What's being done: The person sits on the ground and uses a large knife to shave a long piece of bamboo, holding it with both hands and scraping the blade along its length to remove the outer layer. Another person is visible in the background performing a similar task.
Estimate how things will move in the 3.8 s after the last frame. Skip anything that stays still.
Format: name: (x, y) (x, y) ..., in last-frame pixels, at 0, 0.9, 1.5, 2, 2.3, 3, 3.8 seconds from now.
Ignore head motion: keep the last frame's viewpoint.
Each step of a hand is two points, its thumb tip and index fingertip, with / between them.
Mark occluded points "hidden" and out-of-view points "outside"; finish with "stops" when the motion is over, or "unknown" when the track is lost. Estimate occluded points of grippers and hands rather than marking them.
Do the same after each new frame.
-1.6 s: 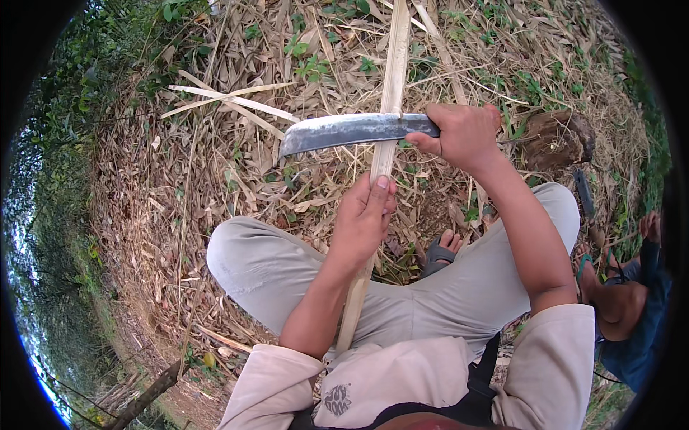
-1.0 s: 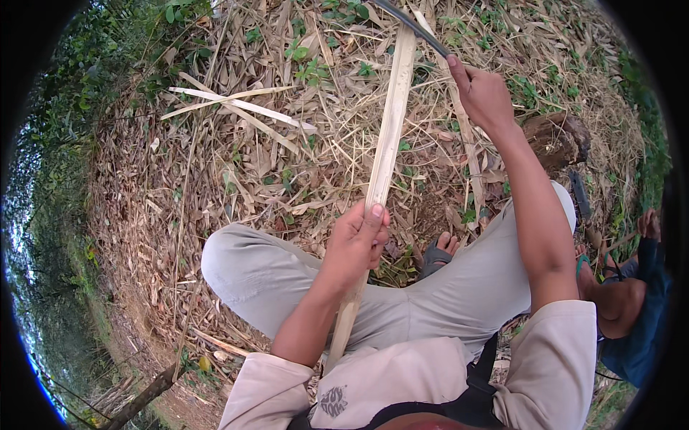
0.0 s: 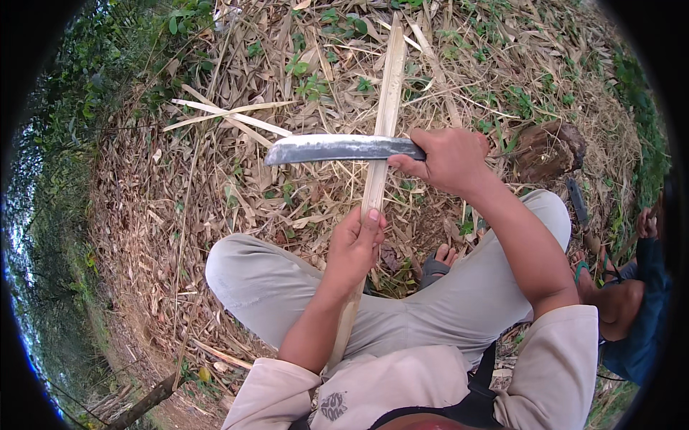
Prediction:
large machete with reddish handle: (375, 147) (462, 51) (477, 68) (401, 81) (368, 177) (386, 124) (416, 61)
long pointed bamboo strip: (375, 187) (373, 192) (407, 193) (391, 177) (380, 166) (379, 183) (391, 197)
left hand: (375, 209)/(383, 226) (372, 217)/(381, 231) (387, 216)/(400, 223) (387, 205)/(394, 219) (376, 194)/(383, 212) (374, 209)/(380, 228) (381, 247)/(383, 264)
right hand: (396, 152)/(429, 148) (465, 69)/(467, 109) (444, 75)/(463, 91) (419, 101)/(431, 131) (374, 191)/(408, 178) (390, 148)/(420, 136) (431, 89)/(455, 101)

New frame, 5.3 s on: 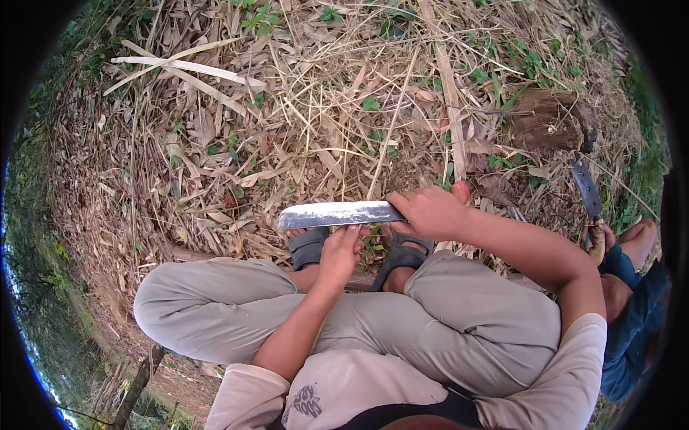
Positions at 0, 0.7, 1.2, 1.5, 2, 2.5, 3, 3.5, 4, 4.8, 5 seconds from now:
large machete with reddish handle: (374, 212) (384, 202) (395, 189) (384, 188) (394, 177) (406, 161) (435, 106) (431, 113) (478, 64) (473, 69) (474, 78)
long pointed bamboo strip: (369, 195) (370, 192) (372, 208) (379, 204) (368, 200) (375, 197) (383, 198) (386, 196) (396, 203) (396, 192) (399, 196)
left hand: (352, 224)/(368, 234) (365, 225)/(365, 236) (372, 234)/(365, 244) (373, 238)/(369, 252) (363, 241)/(363, 257) (364, 248)/(369, 264) (368, 252)/(370, 267) (372, 252)/(374, 267) (376, 259)/(379, 273) stops
right hand: (394, 223)/(396, 200) (421, 192)/(426, 188) (420, 194)/(422, 179) (406, 213)/(382, 188) (412, 185)/(390, 162) (432, 154)/(412, 129) (451, 117)/(435, 94) (446, 130)/(429, 108) (485, 87)/(483, 66) (479, 91)/(479, 70) (477, 99)/(476, 77)

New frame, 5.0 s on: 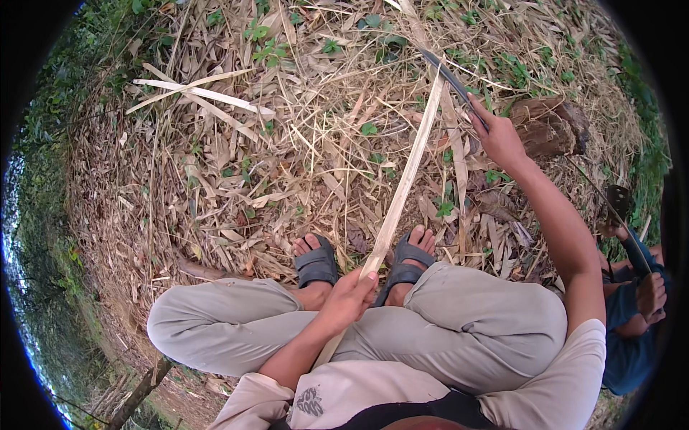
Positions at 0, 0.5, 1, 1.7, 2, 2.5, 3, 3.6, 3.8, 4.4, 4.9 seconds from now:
large machete with reddish handle: (465, 97) (414, 154) (481, 111) (371, 224) (420, 131) (397, 151) (371, 219) (407, 142) (411, 131) (377, 201) (384, 204)
long pointed bamboo strip: (395, 212) (380, 215) (375, 196) (366, 210) (370, 213) (358, 211) (366, 204) (371, 214) (371, 206) (374, 213) (380, 221)
left hand: (374, 272)/(373, 287) (365, 261)/(368, 278) (355, 250)/(366, 271) (349, 251)/(362, 268) (362, 262)/(362, 273) (361, 263)/(357, 270) (366, 270)/(364, 265) (372, 281)/(370, 278) (369, 274)/(366, 275) (370, 269)/(367, 273) (374, 269)/(375, 273)
right hand: (469, 117)/(467, 95) (429, 170)/(413, 146) (474, 115)/(475, 115) (405, 225)/(367, 212) (435, 161)/(410, 129) (424, 178)/(393, 151) (409, 219)/(370, 211) (428, 176)/(403, 147) (436, 159)/(411, 126) (419, 199)/(383, 171) (419, 210)/(382, 188)

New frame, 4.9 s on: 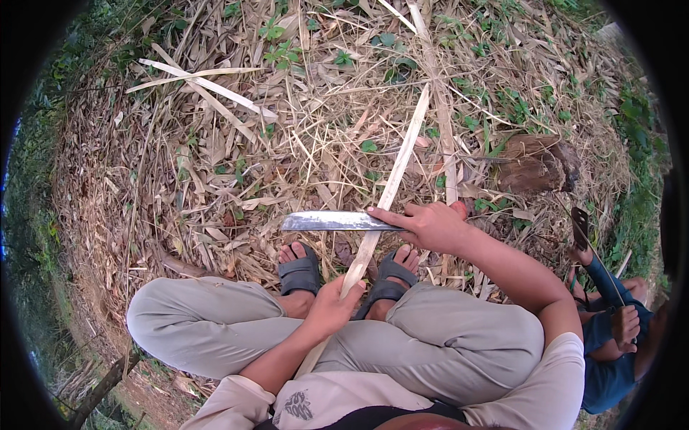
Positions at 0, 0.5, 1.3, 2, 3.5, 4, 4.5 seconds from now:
large machete with reddish handle: (377, 221) (380, 202) (387, 191) (401, 178) (368, 239) (381, 211) (419, 165)
right hand: (409, 230)/(376, 206) (416, 212)/(385, 188) (419, 199)/(392, 173) (428, 191)/(403, 169) (400, 240)/(367, 225) (410, 231)/(383, 201) (435, 187)/(413, 154)

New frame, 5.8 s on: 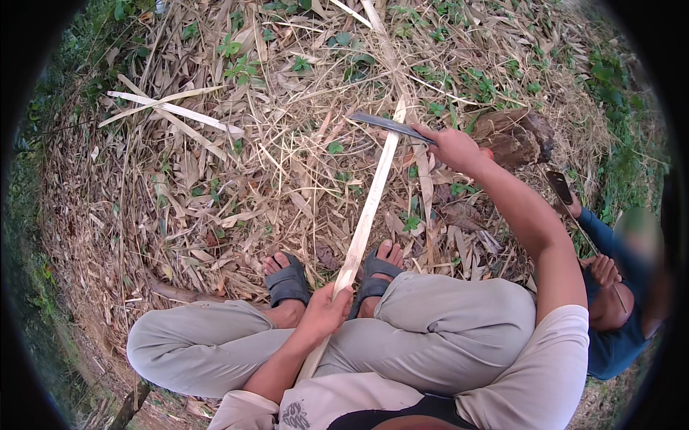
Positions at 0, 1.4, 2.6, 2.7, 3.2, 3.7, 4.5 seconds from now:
large machete with reddish handle: (420, 135) (385, 172) (412, 123) (391, 142) (388, 139) (396, 133) (398, 126)
long pointed bamboo strip: (358, 243) (345, 236) (350, 229) (342, 224) (338, 231) (343, 236) (343, 228)
left hand: (349, 285)/(346, 297) (336, 282)/(337, 294) (336, 283)/(335, 297) (329, 282)/(330, 295) (334, 292)/(329, 305) (342, 296)/(336, 306) (337, 288)/(332, 301)
right hand: (430, 151)/(410, 125) (396, 190)/(380, 164) (419, 142)/(410, 113) (405, 159)/(388, 134) (409, 149)/(392, 122) (417, 149)/(402, 123) (405, 140)/(396, 113)

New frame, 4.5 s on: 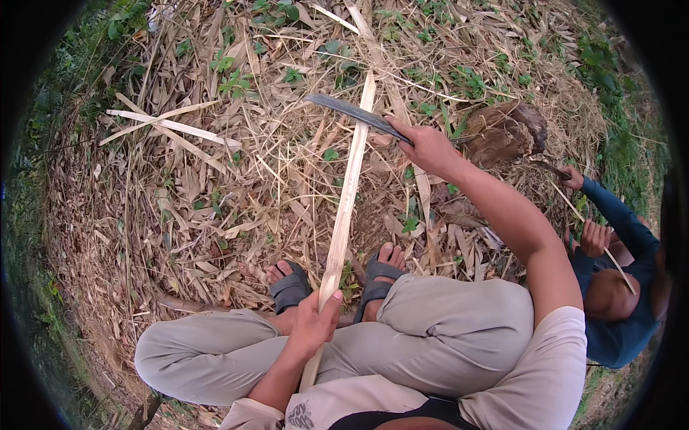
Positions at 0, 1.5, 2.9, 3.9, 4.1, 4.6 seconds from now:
large machete with reddish handle: (391, 129) (321, 243) (389, 117) (348, 201) (373, 167) (368, 163)
long pointed bamboo strip: (341, 233) (323, 223) (343, 227) (338, 234) (338, 233) (344, 236)
left hand: (339, 292)/(334, 306) (309, 278)/(320, 285) (325, 279)/(339, 291) (324, 279)/(335, 291) (323, 279)/(335, 290) (328, 282)/(340, 294)
right hand: (399, 142)/(389, 117) (349, 262)/(320, 243) (400, 137)/(391, 112) (375, 218)/(352, 198) (386, 183)/(370, 156) (388, 183)/(370, 162)

